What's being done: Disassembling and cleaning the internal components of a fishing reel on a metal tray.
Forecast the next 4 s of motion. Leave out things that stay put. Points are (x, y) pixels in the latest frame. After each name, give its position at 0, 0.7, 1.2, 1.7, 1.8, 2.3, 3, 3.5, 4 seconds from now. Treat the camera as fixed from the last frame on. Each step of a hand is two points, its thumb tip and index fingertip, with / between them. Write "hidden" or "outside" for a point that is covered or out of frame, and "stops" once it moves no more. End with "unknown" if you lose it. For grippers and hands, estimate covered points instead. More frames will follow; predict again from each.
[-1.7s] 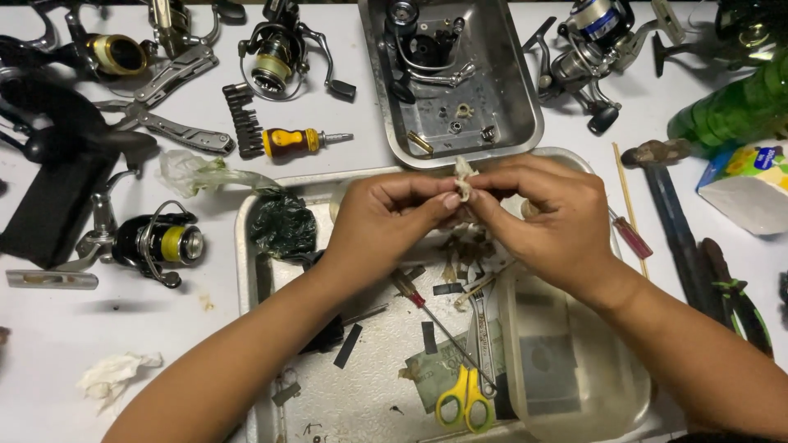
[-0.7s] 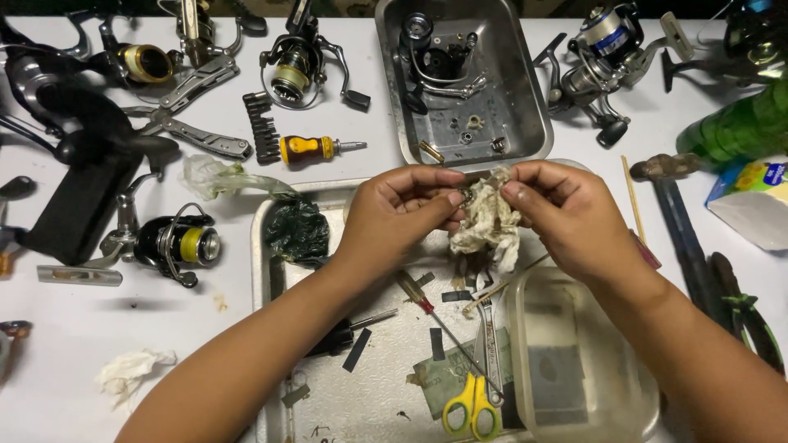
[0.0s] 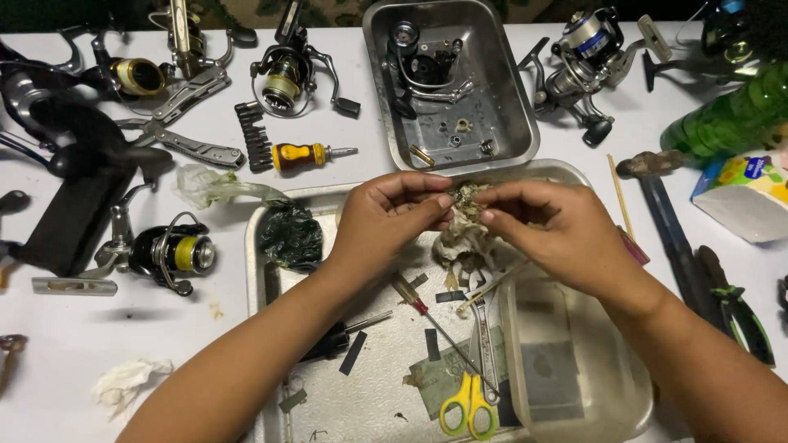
small metal bearing: (452, 197) (464, 209) (468, 214) (465, 214) (465, 215) (449, 199) (399, 187) (366, 218) (364, 219)
left hand: (447, 204)/(445, 182) (456, 217)/(456, 200) (462, 218)/(463, 205) (455, 217)/(456, 203) (455, 218)/(456, 202) (450, 211)/(456, 189) (395, 193)/(403, 180) (369, 228)/(366, 210) (366, 225)/(363, 214)
right hand: (484, 216)/(477, 198) (467, 218)/(464, 203) (477, 207)/(464, 213) (480, 211)/(466, 214) (477, 215)/(465, 213) (473, 196)/(462, 189) (566, 262)/(559, 255) (455, 296)/(443, 290) (429, 291)/(432, 284)

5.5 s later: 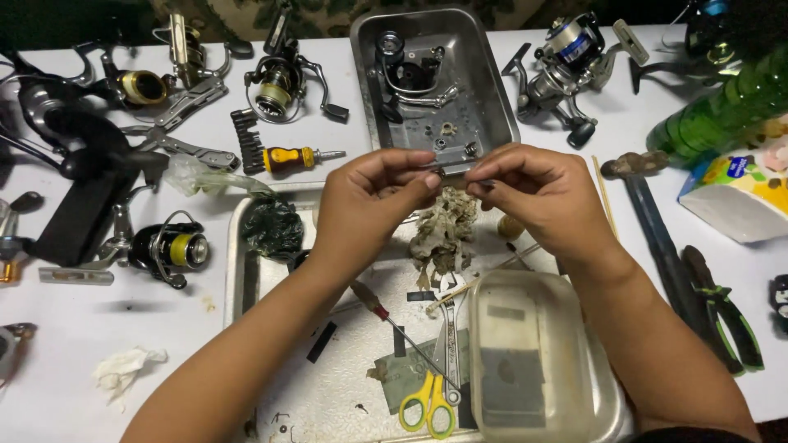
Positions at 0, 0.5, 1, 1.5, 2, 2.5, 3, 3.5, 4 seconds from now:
small metal bearing: (440, 172) (451, 192) (453, 196) (449, 196) (428, 190) (431, 199) (435, 203) (444, 217) (445, 225)
small dark sandpaper piece: (485, 186) (466, 186) (467, 186) (471, 186) (465, 192) (459, 198) (453, 204) (448, 213) (448, 223)
left hand: (438, 181)/(429, 156) (446, 196)/(445, 176) (452, 200)/(451, 178) (437, 202)/(440, 183) (419, 197)/(427, 180) (421, 202)/(432, 186) (424, 207)/(437, 191) (435, 222)/(426, 171) (436, 234)/(430, 174)
right hand: (472, 186)/(475, 176) (456, 196)/(455, 184) (459, 196)/(458, 188) (463, 198)/(459, 190) (496, 181)/(488, 190) (474, 196)/(469, 195) (464, 208)/(458, 201) (449, 223)/(445, 209) (446, 235)/(443, 222)

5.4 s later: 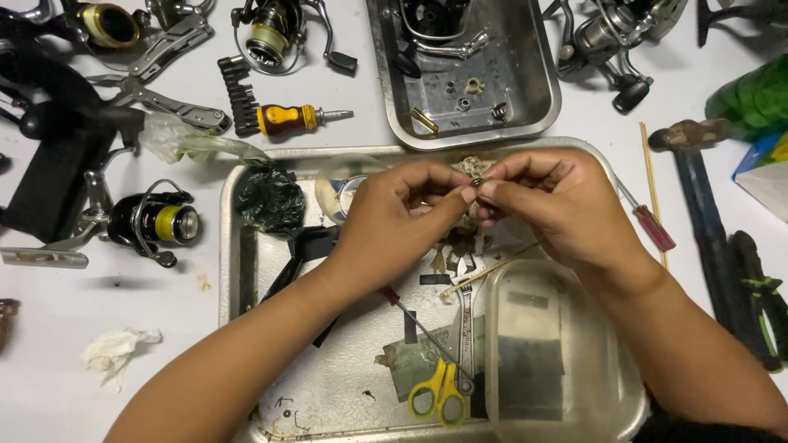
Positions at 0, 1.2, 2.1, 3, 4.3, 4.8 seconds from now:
small metal bearing: (475, 183) (468, 205) (470, 211) (466, 207) (466, 202) (465, 201)
small dark sandpaper piece: (483, 181) (473, 197) hidden (471, 204) (472, 199) (476, 188)
left hand: (471, 194)/(474, 188) (456, 211)/(457, 216) (461, 225)/(458, 233) (454, 216)/(453, 225) (458, 213)/(451, 223) (456, 213)/(456, 219)
right hand: (483, 190)/(480, 184) (478, 212)/(472, 191) (474, 207)/(468, 209) (470, 219)/(464, 203) (470, 216)/(464, 202) (476, 200)/(464, 199)

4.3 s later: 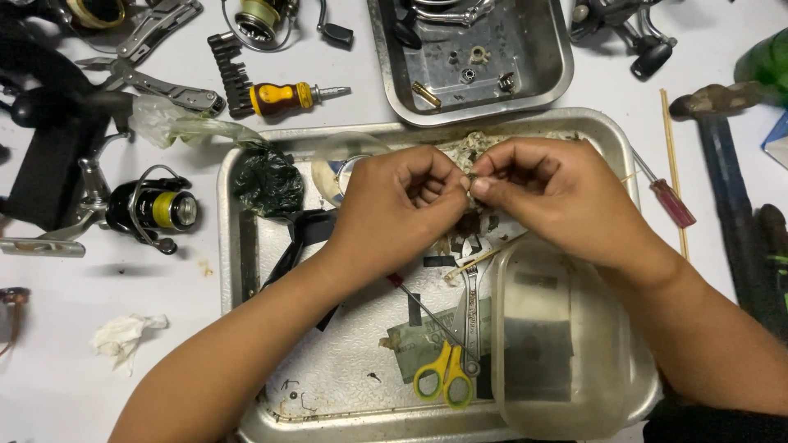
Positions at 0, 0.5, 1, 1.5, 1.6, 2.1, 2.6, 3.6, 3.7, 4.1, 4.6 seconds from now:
small metal bearing: (469, 180) (468, 178) (463, 163) (472, 168) (471, 173) (461, 167) (471, 176) stops
small dark sandpaper piece: (475, 176) (480, 164) (484, 152) (479, 166) (477, 166) (471, 166) hidden hidden hidden hidden hidden
left hand: (460, 192)/(453, 202) (458, 192)/(459, 198) (453, 174)/(456, 180) (466, 177)/(469, 166) (461, 179)/(456, 188) (447, 179)/(447, 188) (460, 191)/(459, 200) (463, 193)/(455, 208) (463, 189)/(457, 202) stops
right hand: (473, 195)/(467, 180) (480, 177)/(467, 176) (493, 162)/(484, 146) (481, 178)/(475, 167) (477, 184)/(470, 170) (478, 177)/(467, 156) (477, 180)/(468, 173) (481, 177)/(472, 179) (478, 186)/(469, 175) (480, 177)/(469, 174) (478, 178)/(467, 176)

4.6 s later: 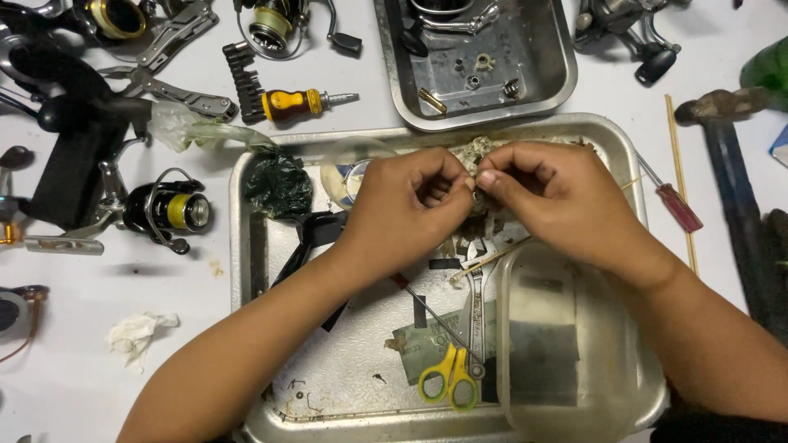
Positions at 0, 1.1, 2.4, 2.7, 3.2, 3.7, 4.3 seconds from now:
small metal bearing: (474, 180) (464, 164) (468, 166) (473, 174) stops
small dark sandpaper piece: hidden (479, 159) (478, 169) stops
left hand: (465, 191)/(456, 204) (451, 175)/(454, 185) (454, 175)/(455, 185) (463, 185)/(461, 194) (466, 188)/(466, 195) (465, 190)/(467, 198) (462, 187)/(471, 191)
right hand: (481, 181)/(470, 179) (490, 169)/(479, 154) (483, 184)/(477, 166) (482, 176)/(479, 165) (479, 183)/(475, 169) stops

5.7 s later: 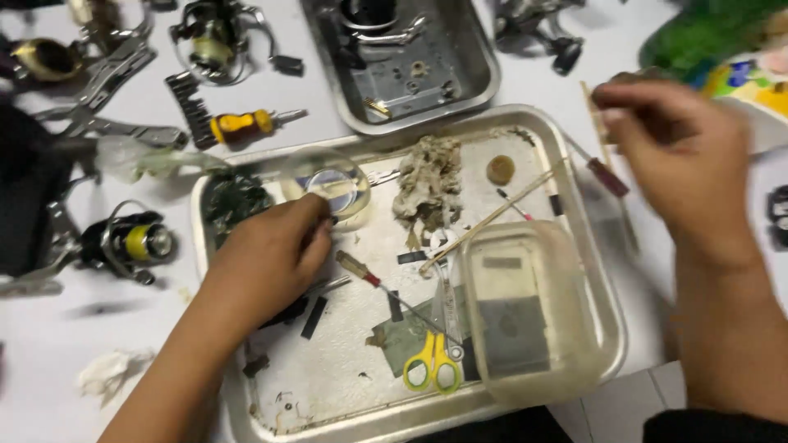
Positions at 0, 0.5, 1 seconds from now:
small metal bearing: (334, 220) (363, 242) (347, 223)
clear round plastic cup: (327, 191) (365, 225) (374, 229)
left hand: (326, 234)/(322, 229) (360, 255)/(359, 245) (338, 230)/(333, 228)
right hand: (610, 113)/(605, 92) (664, 127)/(671, 94) (725, 6)/outside

